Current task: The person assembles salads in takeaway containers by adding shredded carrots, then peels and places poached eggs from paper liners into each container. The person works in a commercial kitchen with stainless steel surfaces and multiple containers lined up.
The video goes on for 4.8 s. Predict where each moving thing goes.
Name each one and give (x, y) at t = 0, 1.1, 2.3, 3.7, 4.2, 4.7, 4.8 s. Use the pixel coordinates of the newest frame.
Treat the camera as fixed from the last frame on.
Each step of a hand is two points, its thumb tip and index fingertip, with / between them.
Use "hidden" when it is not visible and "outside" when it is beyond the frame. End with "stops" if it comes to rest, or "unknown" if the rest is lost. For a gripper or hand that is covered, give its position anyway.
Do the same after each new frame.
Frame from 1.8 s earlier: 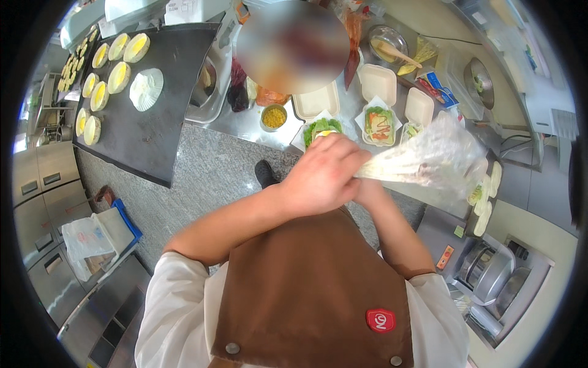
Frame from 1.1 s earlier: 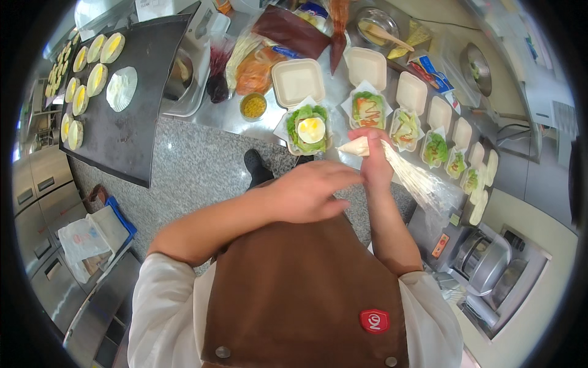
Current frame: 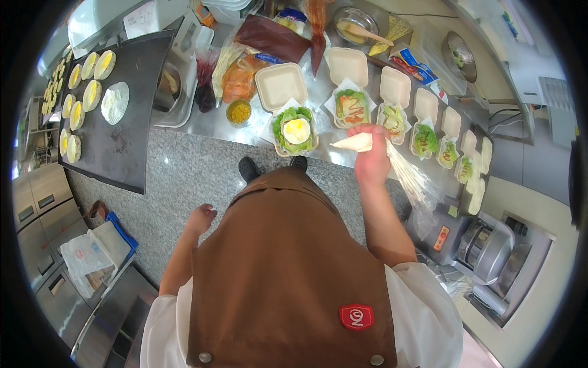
piping bag of white sauce: (384, 150) (336, 188) (342, 121) (348, 136) (341, 122) (314, 102) (289, 86)
left hand: (215, 213)/(210, 209) (344, 201)/(357, 193) (208, 231)/(205, 226) (207, 226)/(203, 220) (210, 227)/(206, 222) (214, 231)/(210, 226) (213, 231)/(209, 226)
right hand: (378, 129)/(363, 130) (305, 144)/(303, 142) (336, 99)/(321, 111) (340, 111)/(328, 121) (333, 99)/(321, 111) (292, 104)/(296, 102) (266, 101)/(276, 92)

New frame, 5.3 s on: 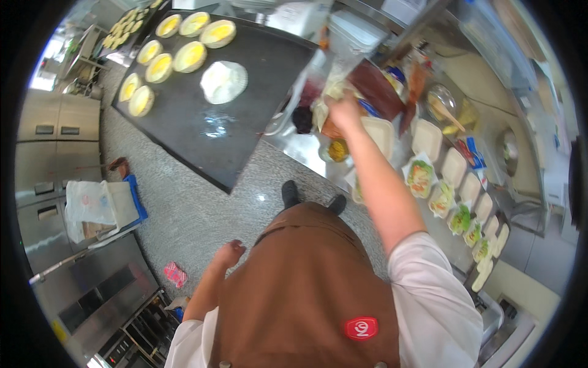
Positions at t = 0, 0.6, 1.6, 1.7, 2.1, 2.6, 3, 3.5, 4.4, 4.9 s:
poached egg: (189, 56) (189, 56) (275, 177) (280, 186) (304, 204) (317, 214) (319, 222) (310, 225) (308, 229) (316, 237)
white fluted paper liner: (191, 59) (189, 58) (275, 177) (281, 186) (304, 205) (316, 214) (321, 217) (311, 220) (307, 228) (316, 233)
left hand: (244, 249)/(240, 244) (178, 72)/(182, 81) (245, 180)/(253, 181) (252, 189)/(259, 192) (282, 195)/(286, 185) (317, 193)/(320, 187) (321, 203)/(324, 197) (317, 207)/(318, 200) (309, 219)/(315, 210) (321, 229)/(320, 221)
right hand: (325, 98)/(341, 91) (352, 216)/(348, 213) (307, 180)/(310, 163) (310, 180)/(312, 171) (334, 191)/(336, 188) (338, 198)/(341, 195) (344, 196)/(336, 201) (332, 204)/(329, 205) (326, 220)/(328, 217) (330, 221)/(328, 221)

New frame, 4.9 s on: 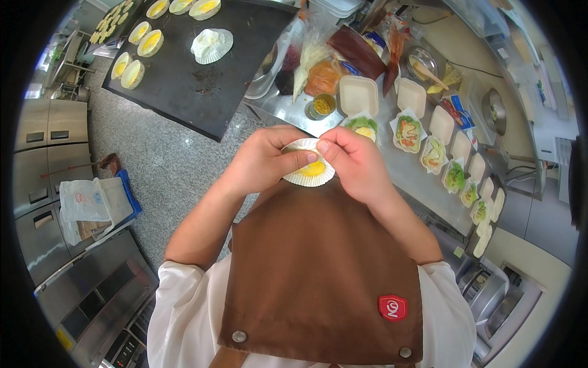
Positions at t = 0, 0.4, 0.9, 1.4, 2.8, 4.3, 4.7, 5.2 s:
poached egg: (308, 166) (310, 170) (310, 161) (308, 164) (307, 163) (307, 159) (308, 153) (305, 145)
white fluted paper liner: (308, 162) (310, 166) (310, 160) (308, 159) (307, 155) (306, 151) (309, 146) (309, 136)
left hand: (312, 157)/(310, 152) (313, 163)/(311, 158) (313, 153)/(315, 148) (311, 152)/(313, 147) (307, 150)/(310, 140) (300, 145)/(309, 139) (292, 132)/(303, 129) (298, 125)/(310, 123)
right hand: (320, 146)/(318, 150) (325, 147)/(317, 153) (326, 147)/(324, 149) (325, 140)/(316, 147) (322, 131)/(315, 138) (330, 119)/(318, 123) (323, 122)/(315, 131) (332, 113)/(321, 117)

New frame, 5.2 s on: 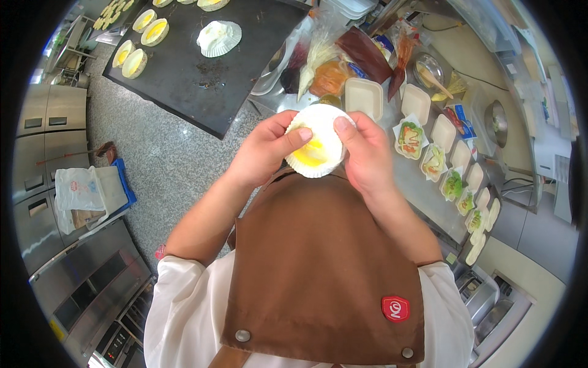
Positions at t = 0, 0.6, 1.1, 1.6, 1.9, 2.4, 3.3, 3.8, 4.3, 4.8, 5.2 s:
poached egg: (312, 149) (313, 155) (312, 157) (313, 158) (317, 163) (310, 158) (312, 150) (317, 155) (320, 142) (325, 133) (323, 132)
white fluted paper liner: (317, 141) (315, 149) (313, 149) (314, 151) (318, 156) (316, 146) (314, 143) (316, 149) (319, 136) (323, 128) (321, 132)
left hand: (306, 129)/(318, 127) (292, 128)/(308, 134) (294, 133)/(309, 134) (295, 128)/(310, 129) (290, 129)/(309, 135) (293, 122)/(310, 128) (290, 119)/(302, 127) (287, 124)/(302, 132) (289, 121)/(303, 125) (285, 121)/(298, 122) (286, 122)/(299, 120)
right hand: (343, 119)/(330, 121) (345, 122)/(335, 128) (343, 122)/(333, 127) (335, 125)/(326, 133) (349, 127)/(336, 133) (345, 132)/(332, 137) (347, 119)/(335, 124) (352, 118)/(338, 120) (352, 112)/(333, 115) (358, 105)/(336, 102) (356, 108)/(334, 101)

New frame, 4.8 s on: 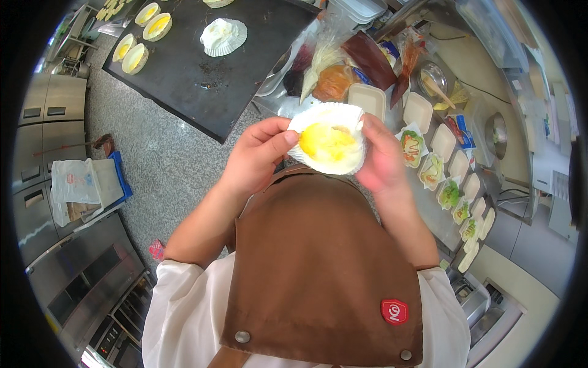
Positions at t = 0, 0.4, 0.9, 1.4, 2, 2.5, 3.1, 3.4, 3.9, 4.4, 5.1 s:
poached egg: (329, 144) (327, 143) (331, 132) (332, 127) (294, 125) (260, 124) (189, 137) (190, 133) (351, 125) (410, 169) (412, 148)
white fluted paper liner: (327, 138) (325, 142) (328, 134) (331, 129) (331, 133) (312, 123) (260, 85) (222, 88) stops
left hand: (289, 131)/(303, 133) (291, 132)/(304, 130) (293, 134)/(305, 129) (296, 135)/(296, 115) (305, 129)/(306, 114) (268, 125)/(270, 115) (189, 138)/(190, 125) (192, 140)/(194, 121) (331, 152)/(345, 116) (399, 157)/(402, 146) (402, 146)/(398, 139)
right hand: (364, 118)/(342, 113) (361, 120)/(340, 111) (367, 120)/(344, 106) (372, 120)/(350, 107) (358, 127)/(342, 126) (343, 115)/(328, 121) (282, 63)/(267, 68) (273, 76)/(269, 76) (335, 146)/(331, 129) (408, 176)/(402, 171) (417, 152)/(420, 148)

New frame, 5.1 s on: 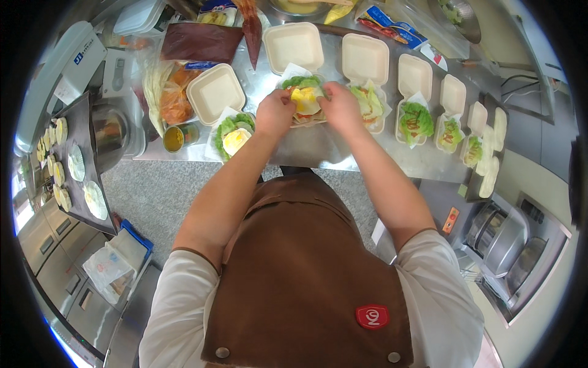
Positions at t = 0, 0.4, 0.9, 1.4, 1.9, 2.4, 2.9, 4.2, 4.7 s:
piping bag of white sauce: (154, 85) (154, 85) (154, 85) (154, 85) (156, 78) (241, 92) (333, 72) (157, 77) (157, 77)
left hand: (293, 103)/(288, 96) (294, 109)/(293, 100) (214, 182)/(210, 173) (200, 242)/(200, 237) (197, 254)/(198, 251) (200, 227)/(200, 223) (224, 236)/(221, 232) (211, 249)/(211, 248) (223, 259)/(224, 260)
right hand: (320, 98)/(325, 89) (309, 103)/(313, 96) (268, 135)/(268, 130) (155, 113)/(163, 105) (152, 90)/(161, 83) (217, 88)/(213, 96) (309, 58)/(305, 62) (256, 46)/(260, 40) (263, 16)/(264, 15)

